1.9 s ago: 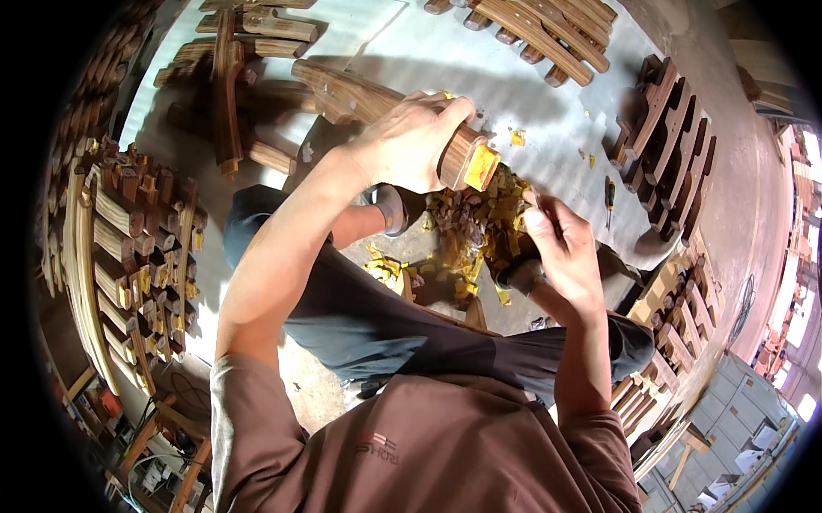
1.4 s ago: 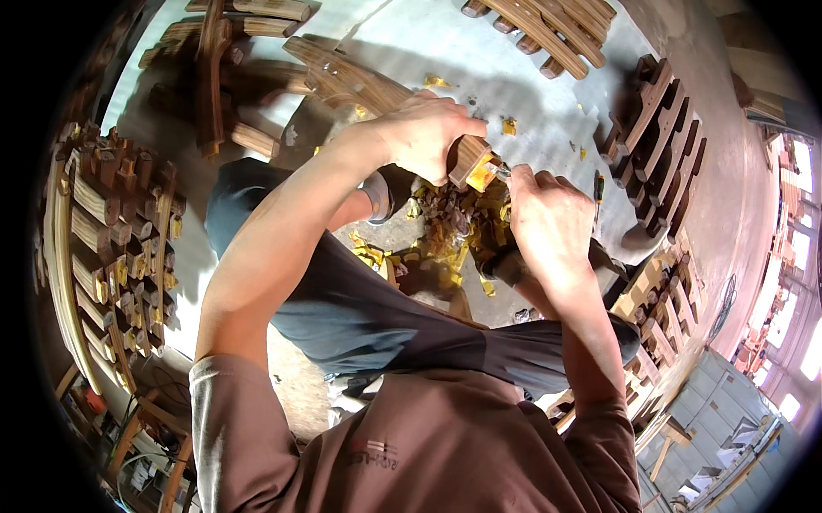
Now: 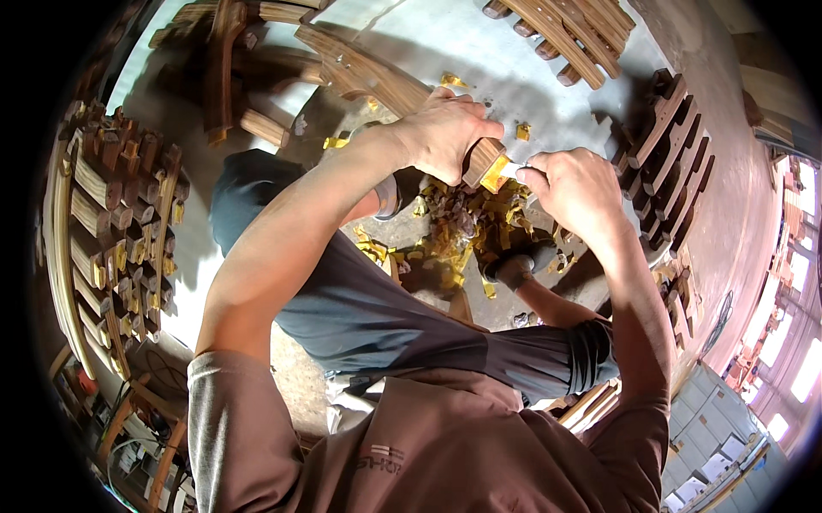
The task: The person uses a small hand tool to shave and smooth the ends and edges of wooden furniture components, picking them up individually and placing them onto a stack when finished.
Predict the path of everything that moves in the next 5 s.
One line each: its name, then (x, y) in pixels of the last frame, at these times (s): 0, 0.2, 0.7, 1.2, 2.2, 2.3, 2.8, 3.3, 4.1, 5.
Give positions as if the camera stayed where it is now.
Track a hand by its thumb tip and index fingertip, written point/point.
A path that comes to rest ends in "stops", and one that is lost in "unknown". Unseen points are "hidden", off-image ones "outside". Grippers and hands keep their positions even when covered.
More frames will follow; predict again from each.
long curved wooden furniture piece: (398, 92) (395, 93) (396, 90) (397, 84) (397, 67) (392, 71) (392, 66) (466, 65) (651, 97) (641, 112)
small metal utility knife: (521, 172) (520, 172) (523, 166) (511, 187) (581, 177) (590, 177) (527, 200) (593, 187) (716, 168) (697, 168)
yellow tape strip: (495, 173) (492, 175) (495, 170) (503, 164) (514, 128) (508, 136) (516, 130) (630, 114) (682, 88) (669, 105)
left hand: (448, 172)/(494, 139) (444, 175)/(493, 140) (453, 169)/(494, 140) (459, 161)/(497, 133) (465, 140)/(505, 94) (460, 145)/(499, 99) (472, 134)/(503, 92) (589, 133)/(599, 73) (673, 130)/(664, 65) (649, 142)/(649, 80)
right hand: (526, 175)/(544, 179) (520, 175)/(537, 176) (503, 178)/(535, 172) (503, 191)/(539, 193) (562, 162)/(558, 162) (565, 163)/(564, 163) (524, 194)/(517, 193) (621, 210)/(636, 186) (698, 186)/(723, 162) (678, 197)/(702, 157)

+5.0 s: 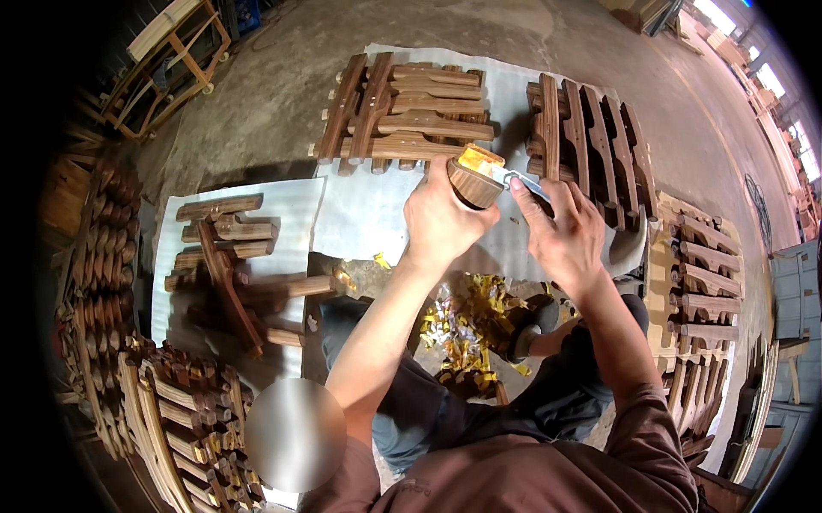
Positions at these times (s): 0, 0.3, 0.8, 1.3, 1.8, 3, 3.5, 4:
long curved wooden furniture piece: (467, 189) (421, 260) (400, 257) (406, 259) (410, 260) (415, 259) (420, 265) (413, 269)
small metal utility knife: (529, 185) (543, 138) (537, 197) (524, 212) (538, 217) (545, 221) (551, 240) (539, 258)
yellow tape strip: (482, 160) (516, 199) (490, 179) (502, 198) (507, 202) (513, 203) (523, 223) (526, 244)
left hand: (491, 202)/(454, 160) (500, 225)/(475, 180) (485, 220)/(457, 172) (490, 239)/(468, 189) (494, 244)/(472, 187) (497, 243)/(479, 197) (503, 255)/(494, 214) (500, 272)/(502, 233)
right hand: (544, 215)/(515, 179) (547, 167)/(545, 144) (516, 194)/(526, 179) (522, 209)/(530, 208) (542, 233)/(542, 203) (533, 225)/(533, 206) (550, 235)/(532, 212) (542, 247)/(539, 239)

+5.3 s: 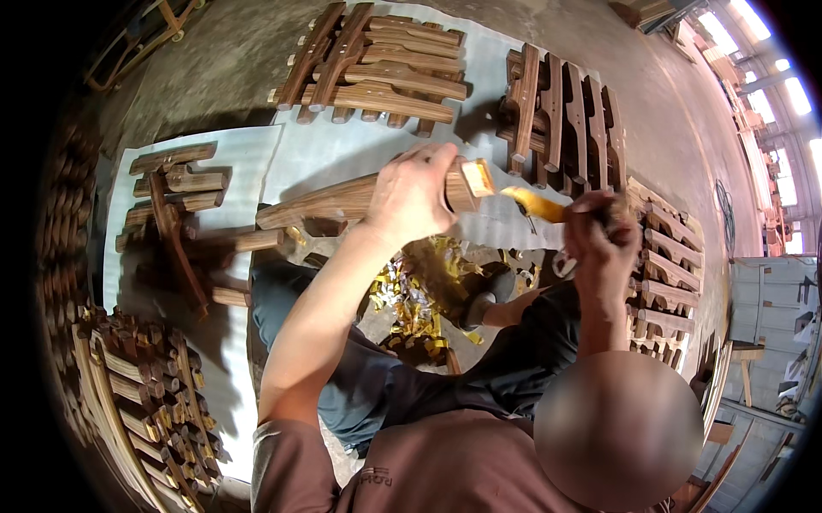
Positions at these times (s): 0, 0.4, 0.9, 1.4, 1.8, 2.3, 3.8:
long curved wooden furniture piece: (360, 199) (358, 200) (447, 180) (454, 190) (370, 210) (374, 198) (413, 144)
small metal utility knife: (604, 221) (527, 230) (539, 203) (511, 206) (547, 177) (559, 196) (506, 230)
yellow tape strip: (534, 203) (494, 229) hidden hidden hidden hidden hidden
left hand: (454, 205)/(453, 154) (452, 206)/(446, 153) (460, 208)/(453, 158) (463, 220)/(460, 172) (463, 239)/(475, 185) (458, 222)/(474, 180) (433, 158)/(401, 119)
right hand: (585, 211)/(582, 204) (519, 226)/(523, 223) (518, 194)/(517, 180) (506, 196)/(507, 185) (539, 169)/(544, 157) (532, 190)/(533, 200) (494, 220)/(494, 204)

